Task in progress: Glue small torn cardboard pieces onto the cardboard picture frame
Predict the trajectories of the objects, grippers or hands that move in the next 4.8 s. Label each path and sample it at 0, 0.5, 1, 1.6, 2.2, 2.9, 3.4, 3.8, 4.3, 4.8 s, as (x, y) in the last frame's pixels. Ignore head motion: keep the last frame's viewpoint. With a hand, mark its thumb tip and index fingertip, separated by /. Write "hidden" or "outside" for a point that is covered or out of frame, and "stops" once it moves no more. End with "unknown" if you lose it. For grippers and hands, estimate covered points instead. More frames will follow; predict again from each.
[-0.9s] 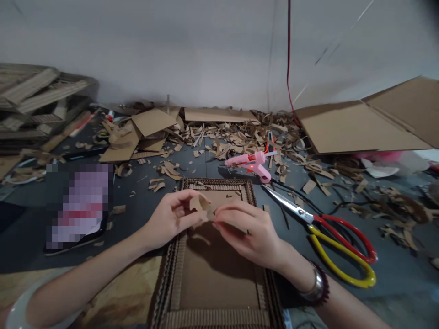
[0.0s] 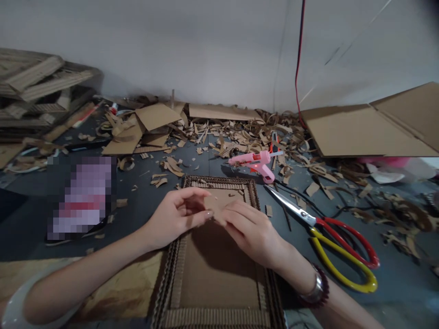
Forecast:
thin torn cardboard strip: (215, 208) (221, 220) (217, 213) (219, 217) (222, 213) (209, 204) (213, 214) (228, 217) (220, 225) (198, 217)
left hand: (212, 218)/(212, 201) (209, 216)/(214, 201) (209, 212)/(211, 200) (205, 213)/(213, 203) (211, 216)/(215, 201) (213, 213)/(212, 195) (214, 216)/(211, 200) (214, 212)/(208, 207) (213, 209)/(209, 207) (213, 207)/(205, 202)
right hand: (224, 221)/(215, 225) (221, 216)/(215, 219) (218, 216)/(209, 217) (215, 216)/(212, 225) (215, 214)/(216, 224) (221, 219)/(210, 217) (223, 215)/(215, 218) (221, 213)/(218, 215) (221, 209)/(211, 210) (217, 207)/(201, 203)

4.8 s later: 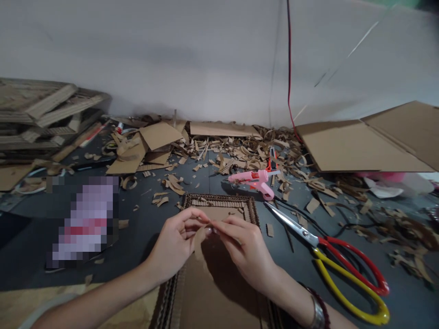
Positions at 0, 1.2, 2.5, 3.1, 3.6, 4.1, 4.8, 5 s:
thin torn cardboard strip: (200, 240) (203, 226) (211, 241) (209, 242) (207, 242) (209, 243) (204, 256) (212, 257)
left hand: (215, 229)/(208, 224) (214, 229)/(207, 220) (214, 236)/(218, 232) (213, 238)/(218, 234) (214, 238)/(216, 233) (209, 233)/(217, 228) (216, 238)/(214, 229) (218, 238)/(216, 228)
right hand: (219, 229)/(203, 225) (218, 231)/(210, 230) (218, 232)/(214, 236) (220, 231)/(212, 239) (221, 229)/(216, 238) (223, 231)/(219, 238) (219, 230)/(215, 233) (221, 230)/(215, 233)

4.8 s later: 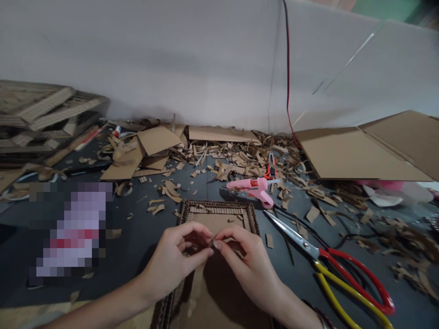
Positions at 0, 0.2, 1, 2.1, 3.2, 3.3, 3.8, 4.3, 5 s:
thin torn cardboard strip: (200, 272) (209, 274) (216, 269) (216, 266) (217, 275) stops
left hand: (213, 253)/(212, 242) (215, 253)/(214, 241) (213, 245)/(214, 238) (211, 248)/(208, 249) (213, 253)/(215, 252) (214, 250)/(215, 250) (213, 247)/(215, 252) stops

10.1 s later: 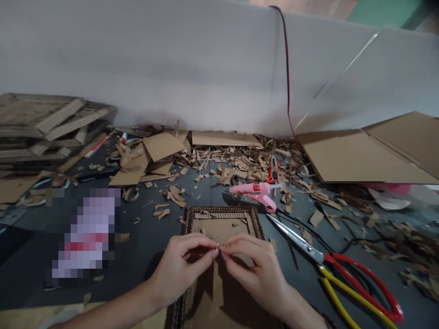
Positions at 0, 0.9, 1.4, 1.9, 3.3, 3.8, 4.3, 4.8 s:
thin torn cardboard strip: (217, 279) (218, 282) (217, 285) (213, 285) (214, 289) (216, 285) (223, 271) (225, 261)
left hand: (217, 250)/(222, 253) (214, 251)/(222, 257) (214, 255)/(222, 261) (215, 256)/(217, 263) (214, 259)/(219, 264) (217, 255)/(224, 258) (224, 242)/(226, 248) (226, 235)/(231, 239)
right hand: (227, 253)/(220, 260) (216, 251)/(218, 257) (217, 258)/(219, 259) (216, 261)/(216, 264) (217, 258)/(218, 267) (223, 251)/(223, 258) (228, 241)/(228, 251) (232, 233)/(229, 243)

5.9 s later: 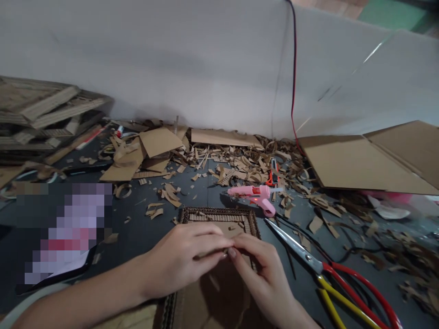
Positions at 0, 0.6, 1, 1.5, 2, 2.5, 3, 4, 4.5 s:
thin torn cardboard strip: (225, 256) (222, 263) (225, 262) (228, 262) (231, 261) (209, 280) (209, 299) hidden hidden
left hand: (223, 252)/(236, 249) (222, 260)/(225, 259) (225, 253)/(234, 252) (225, 270)/(231, 285) (227, 262)/(224, 267) (229, 257)/(244, 262) (233, 262)/(253, 257) (236, 283)/(241, 283) (247, 301)/(256, 308)
right hand: (230, 251)/(222, 256) (223, 253)/(222, 260) (226, 251)/(223, 257) (225, 278)/(236, 280) (243, 249)/(234, 255) (235, 268)/(237, 263) (227, 280)/(237, 275) (227, 306)/(239, 284) (236, 305)/(229, 286)

